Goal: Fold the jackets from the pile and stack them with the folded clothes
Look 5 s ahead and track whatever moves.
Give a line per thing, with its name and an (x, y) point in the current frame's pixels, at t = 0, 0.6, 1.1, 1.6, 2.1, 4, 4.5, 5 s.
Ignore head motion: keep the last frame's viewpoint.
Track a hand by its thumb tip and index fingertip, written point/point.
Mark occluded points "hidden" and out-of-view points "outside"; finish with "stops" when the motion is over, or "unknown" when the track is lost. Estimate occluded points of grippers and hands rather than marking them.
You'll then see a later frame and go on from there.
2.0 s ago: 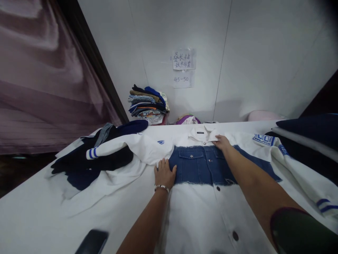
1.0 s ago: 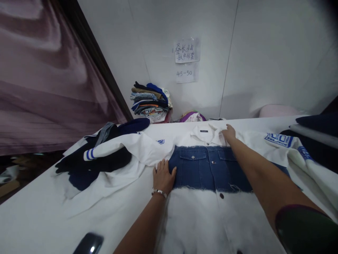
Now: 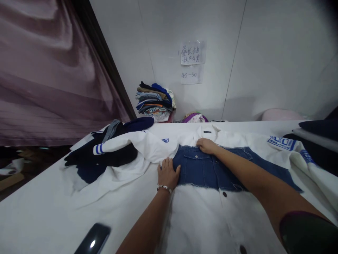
white jacket with blue denim panel: (221, 188) (219, 188) (219, 188) (220, 188) (219, 189) hidden (222, 199) (219, 190)
right hand: (200, 146)/(196, 146) (204, 135)/(207, 128) (213, 138)/(215, 134) (195, 149)/(195, 141) (200, 181)/(199, 168) outside outside/(271, 244) outside/(274, 243)

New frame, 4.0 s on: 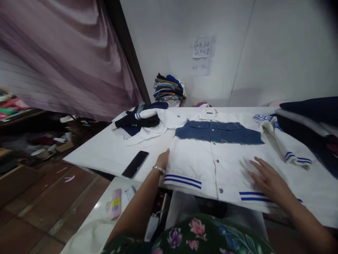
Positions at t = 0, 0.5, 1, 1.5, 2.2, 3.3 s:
right hand: (252, 174)/(249, 163) (237, 176)/(235, 167) (238, 173)/(236, 164) (254, 151)/(256, 147) (244, 134)/(248, 131) (231, 118)/(233, 119)

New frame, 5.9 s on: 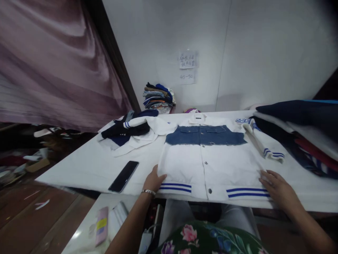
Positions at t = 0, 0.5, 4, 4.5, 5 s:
left hand: (164, 175)/(158, 166) (163, 168)/(156, 163) (177, 125)/(173, 123) (189, 125)/(188, 123) (189, 124)/(186, 123)

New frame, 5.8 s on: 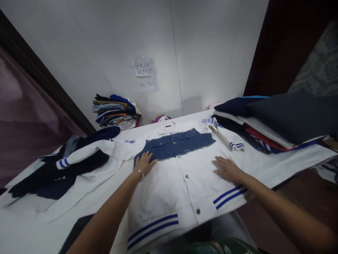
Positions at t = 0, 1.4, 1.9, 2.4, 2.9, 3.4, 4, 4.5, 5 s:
left hand: (155, 160)/(152, 154) (137, 212)/(128, 208) (137, 177)/(134, 176) (133, 179)/(132, 180) (132, 188)/(130, 190) (136, 217)/(130, 208) (157, 206)/(152, 194) (160, 200)/(156, 189) (156, 194)/(153, 185)

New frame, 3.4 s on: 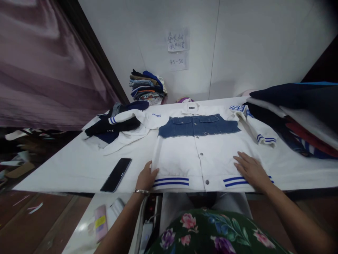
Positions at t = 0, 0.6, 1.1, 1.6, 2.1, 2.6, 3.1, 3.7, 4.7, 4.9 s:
left hand: (156, 168)/(152, 162) (172, 167)/(169, 158) (174, 164)/(172, 155) (172, 158)/(170, 152) (170, 134)/(164, 130) (169, 130)/(163, 128) (168, 130)/(162, 127) (168, 130)/(163, 127) (175, 132)/(170, 128) unknown
right hand: (235, 165)/(233, 158) (236, 148)/(237, 141) (231, 140)/(233, 134) (230, 141)/(231, 136) (231, 142)/(231, 137) (231, 143)/(231, 137) (246, 137)/(244, 131) (264, 141)/(262, 139) (233, 120)/(234, 120) (233, 118)/(235, 120)

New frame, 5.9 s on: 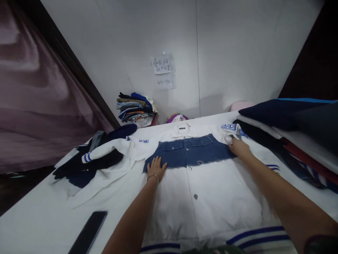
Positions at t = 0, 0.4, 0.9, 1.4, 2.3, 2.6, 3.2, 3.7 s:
right hand: (229, 143)/(231, 142) (211, 141)/(213, 136) (184, 139)/(182, 135) (171, 145)/(172, 141) (191, 132)/(194, 126) (198, 132)/(201, 131) (211, 134)/(214, 134) (224, 142)/(226, 142)

